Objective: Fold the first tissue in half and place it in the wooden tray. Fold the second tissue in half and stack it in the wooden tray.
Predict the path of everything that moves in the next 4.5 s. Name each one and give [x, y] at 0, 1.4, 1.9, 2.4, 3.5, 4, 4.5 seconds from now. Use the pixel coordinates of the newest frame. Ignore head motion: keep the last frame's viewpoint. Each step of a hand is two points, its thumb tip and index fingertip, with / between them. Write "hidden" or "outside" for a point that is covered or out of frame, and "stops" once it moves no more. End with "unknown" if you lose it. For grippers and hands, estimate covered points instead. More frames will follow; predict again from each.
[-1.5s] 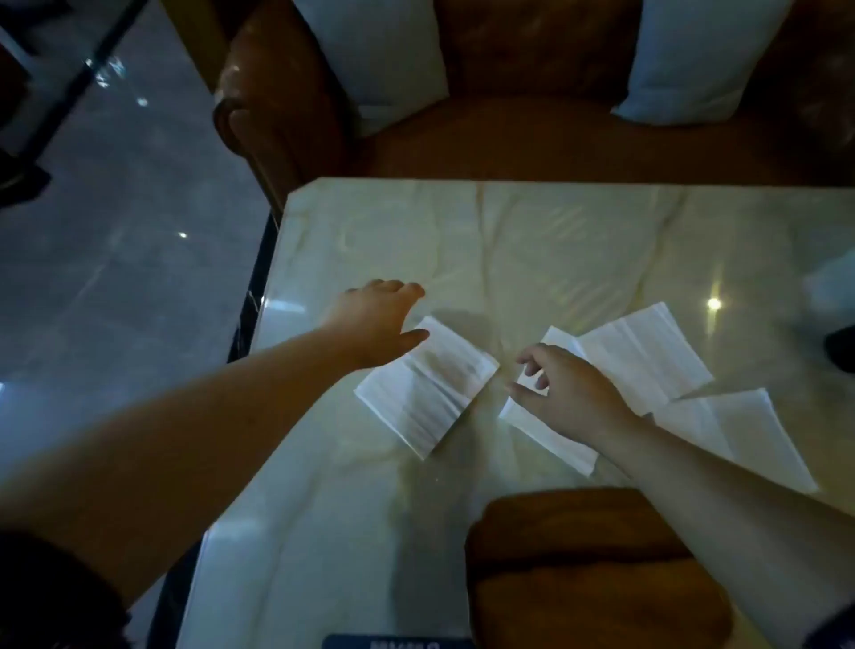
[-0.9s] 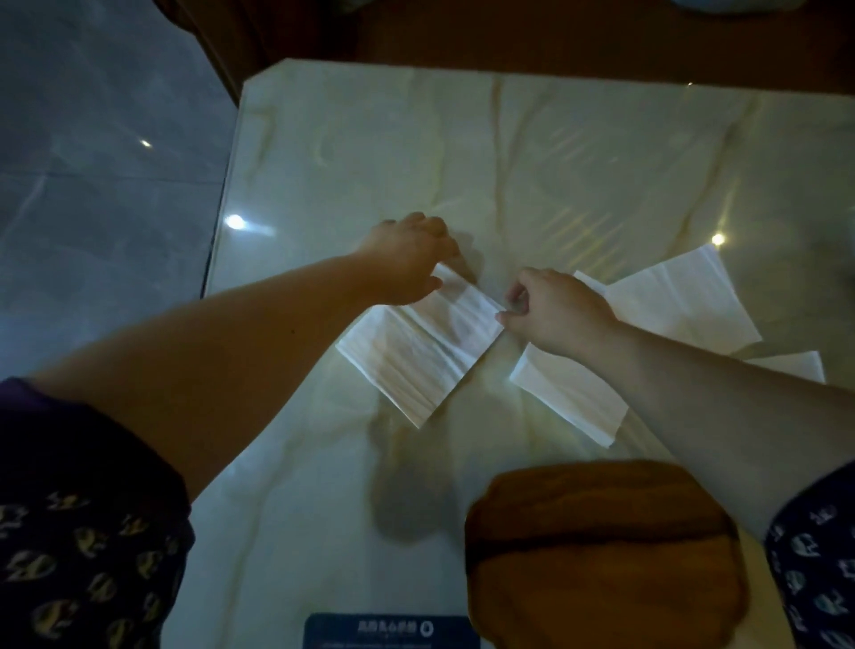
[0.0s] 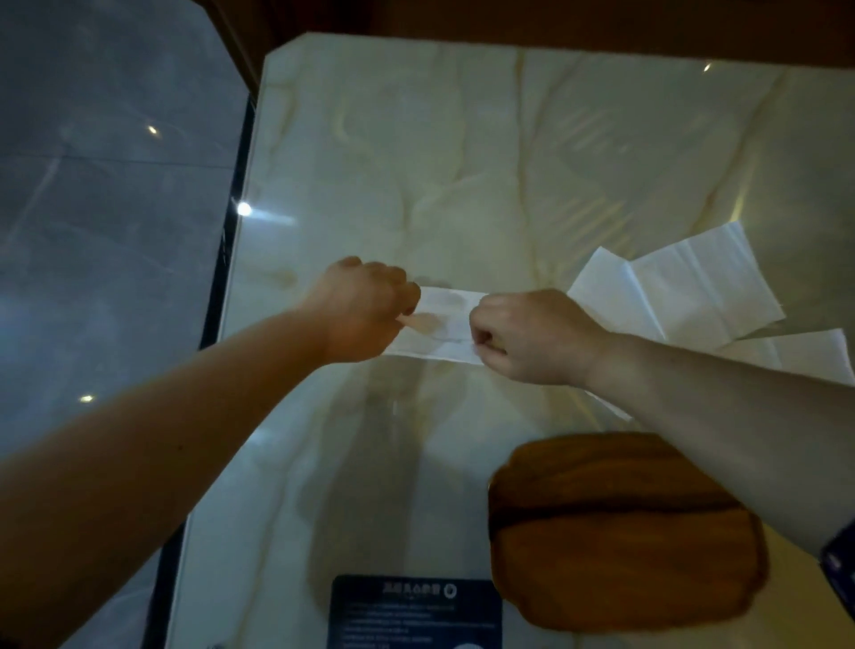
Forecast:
white paper tissue: [438, 322] [536, 406] [641, 526] stops
white paper tissue: [611, 308] [611, 308] [611, 308] [611, 308] [588, 326] [536, 356] [515, 345]
left hand: [407, 316]/[412, 303] [475, 378]/[473, 374] [578, 499]/[585, 495] [578, 501]/[587, 503] [527, 365]/[520, 360] [490, 365]/[478, 355] [502, 283]/[491, 270]
right hand: [474, 345]/[482, 343] [589, 373]/[596, 365] [696, 501]/[709, 499] [707, 498]/[718, 497] [608, 389]/[608, 390] [570, 348]/[577, 347] [570, 297]/[573, 295]

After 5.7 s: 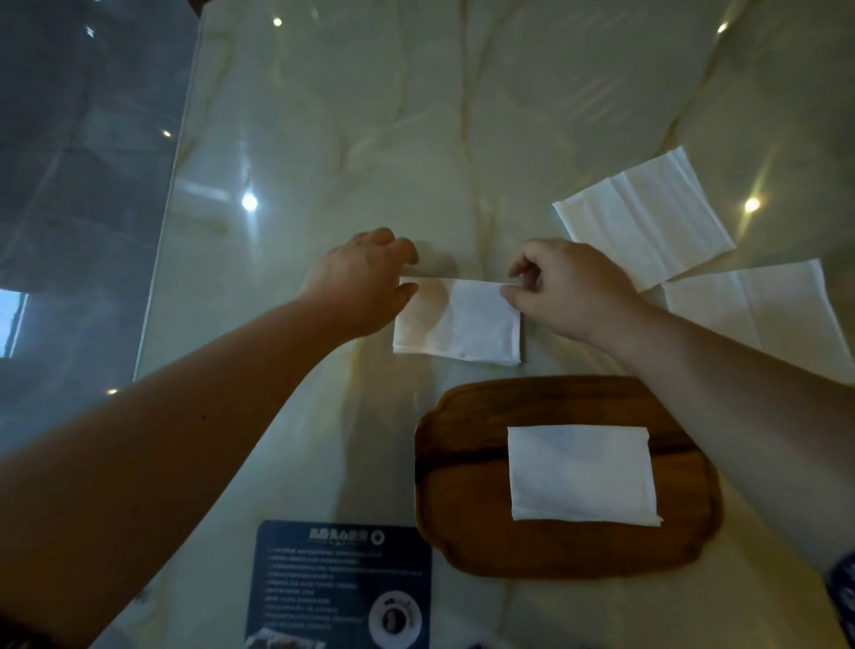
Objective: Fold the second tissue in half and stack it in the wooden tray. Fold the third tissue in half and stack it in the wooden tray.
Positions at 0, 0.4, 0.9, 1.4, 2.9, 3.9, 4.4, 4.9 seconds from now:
white paper tissue: [458, 320] [461, 321] [523, 359] [572, 458] [556, 475] stops
white paper tissue: [645, 219] [645, 219] [645, 219] [645, 219] [635, 232] [589, 272] [593, 300] [578, 304]
left hand: [416, 283]/[412, 257] [413, 279]/[412, 276] [468, 325]/[466, 328] [530, 422]/[532, 428] [584, 206]/[560, 193] [554, 243]/[562, 150] [544, 320]/[548, 305] [545, 275]/[542, 243]
right hand: [503, 286]/[511, 275] [504, 292]/[513, 291] [591, 333]/[602, 330] [639, 436]/[651, 427] [713, 238]/[718, 243] [646, 226]/[639, 213] [641, 329]/[635, 317] [637, 274]/[640, 253]

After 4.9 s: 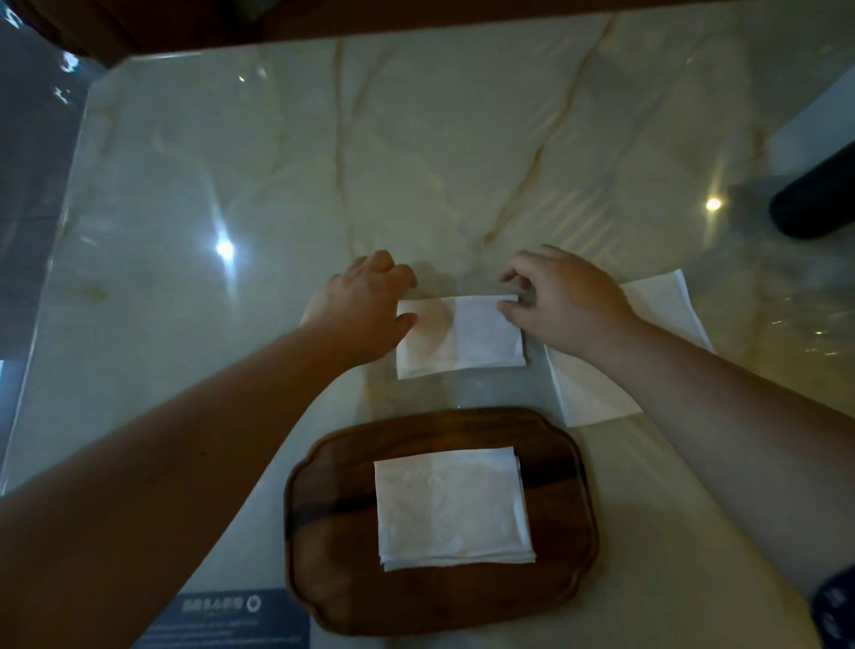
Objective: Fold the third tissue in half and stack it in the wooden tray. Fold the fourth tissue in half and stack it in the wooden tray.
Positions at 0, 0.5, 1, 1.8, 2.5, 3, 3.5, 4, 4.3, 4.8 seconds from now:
white paper tissue: [460, 335] [456, 361] [448, 480] [449, 510] stops
white paper tissue: [641, 328] [641, 328] [641, 328] [641, 328] [645, 353] [638, 363] [644, 367] [654, 404] [648, 404] [627, 401]
left hand: [415, 311]/[413, 279] [401, 349]/[401, 344] [380, 465]/[376, 462] [476, 395]/[464, 356] [566, 321]/[544, 291] [567, 366]/[542, 372] [580, 334]/[573, 288] [582, 378]/[575, 369] [602, 419]/[571, 384] [579, 352]/[587, 314]
right hand: [500, 303]/[504, 281] [508, 340]/[518, 342] [497, 447]/[503, 441] [612, 407]/[624, 379] [703, 387]/[720, 379] [700, 327]/[716, 328] [689, 319]/[702, 321] [692, 406]/[707, 401] [676, 451]/[689, 424] [666, 376]/[679, 367]

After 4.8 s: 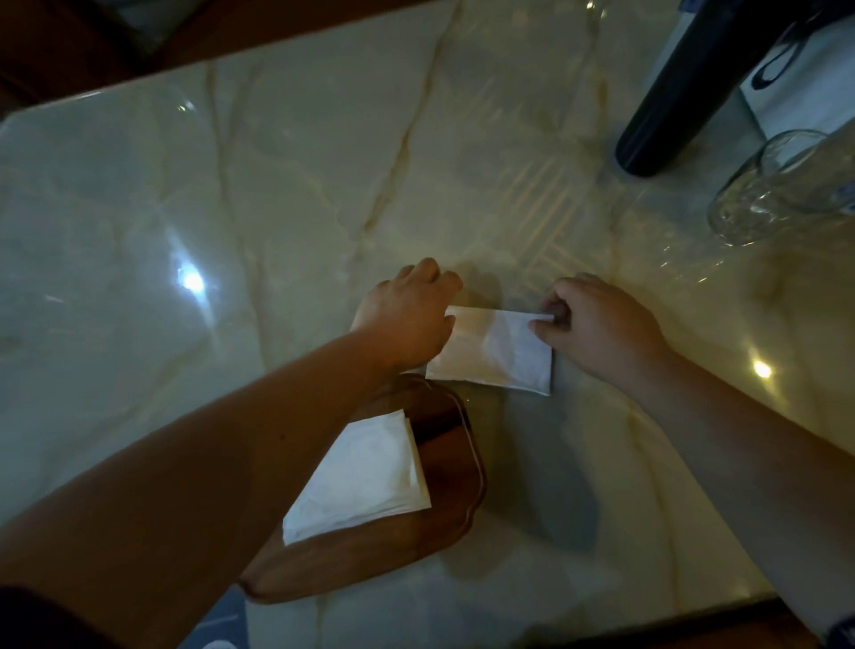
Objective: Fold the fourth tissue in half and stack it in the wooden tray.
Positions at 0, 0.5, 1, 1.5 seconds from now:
white paper tissue: [492, 349] [488, 329] [366, 448] [340, 483]
left hand: [454, 314]/[459, 279] [439, 310]/[439, 310] [314, 408]/[313, 413] [292, 457]/[283, 452]
right hand: [532, 321]/[545, 311] [531, 310]/[541, 311] [412, 390]/[413, 388] [383, 429]/[381, 418]

